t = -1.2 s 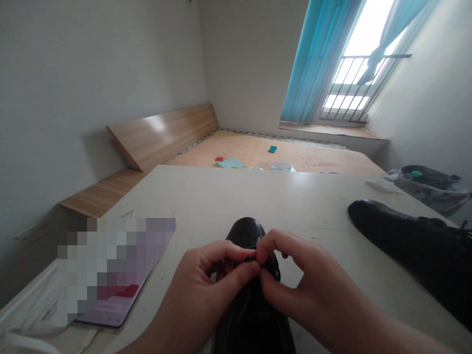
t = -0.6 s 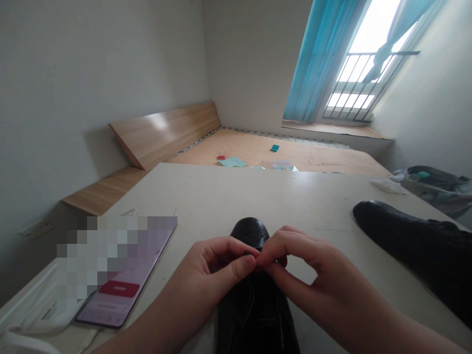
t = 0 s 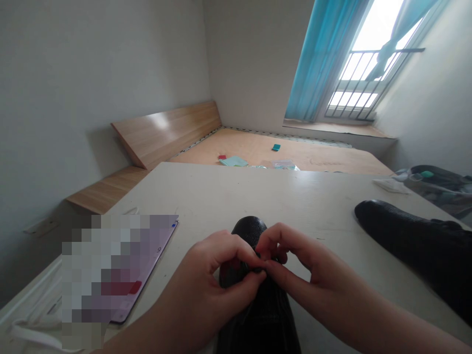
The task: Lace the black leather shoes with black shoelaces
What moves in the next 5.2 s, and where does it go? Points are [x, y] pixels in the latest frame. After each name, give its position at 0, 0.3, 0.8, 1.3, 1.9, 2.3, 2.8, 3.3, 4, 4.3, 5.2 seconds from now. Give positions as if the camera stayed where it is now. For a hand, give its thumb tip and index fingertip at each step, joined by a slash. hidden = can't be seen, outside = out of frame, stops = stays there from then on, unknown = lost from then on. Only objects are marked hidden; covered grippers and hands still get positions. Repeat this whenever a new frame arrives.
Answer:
black shoelace: [261, 266] [262, 270] [265, 270] [261, 262] [259, 266] [262, 272] [260, 271] [261, 272] [261, 275] [266, 278] [265, 272]
left hand: [257, 271]/[262, 277] [249, 275]/[257, 282] [258, 272]/[265, 279] [249, 264]/[262, 267] [251, 263]/[253, 281] [251, 271]/[254, 281] [248, 268]/[251, 280] [250, 272]/[254, 281] [254, 276]/[249, 286] [257, 278]/[259, 287] [254, 272]/[260, 280]
right hand: [268, 262]/[263, 265] [265, 269]/[268, 278] [273, 280]/[272, 280] [268, 262]/[268, 278] [259, 268]/[265, 273] [260, 271]/[263, 281] [260, 269]/[258, 276] [259, 272]/[265, 278] [258, 278]/[263, 281] [270, 280]/[265, 280] [273, 278]/[267, 278]

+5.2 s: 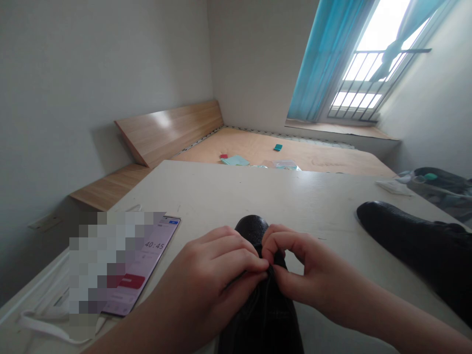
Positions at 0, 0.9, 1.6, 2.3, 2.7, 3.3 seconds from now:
left hand: [259, 268]/[266, 275] [254, 269]/[252, 276] [257, 263]/[245, 274] [264, 269]/[256, 275] [258, 270]/[264, 273] [268, 264]/[271, 268]
right hand: [278, 275]/[272, 274] [286, 271]/[276, 270] [267, 269]/[281, 276] [279, 273]/[282, 280] [282, 269]/[276, 279] [281, 251]/[276, 260]

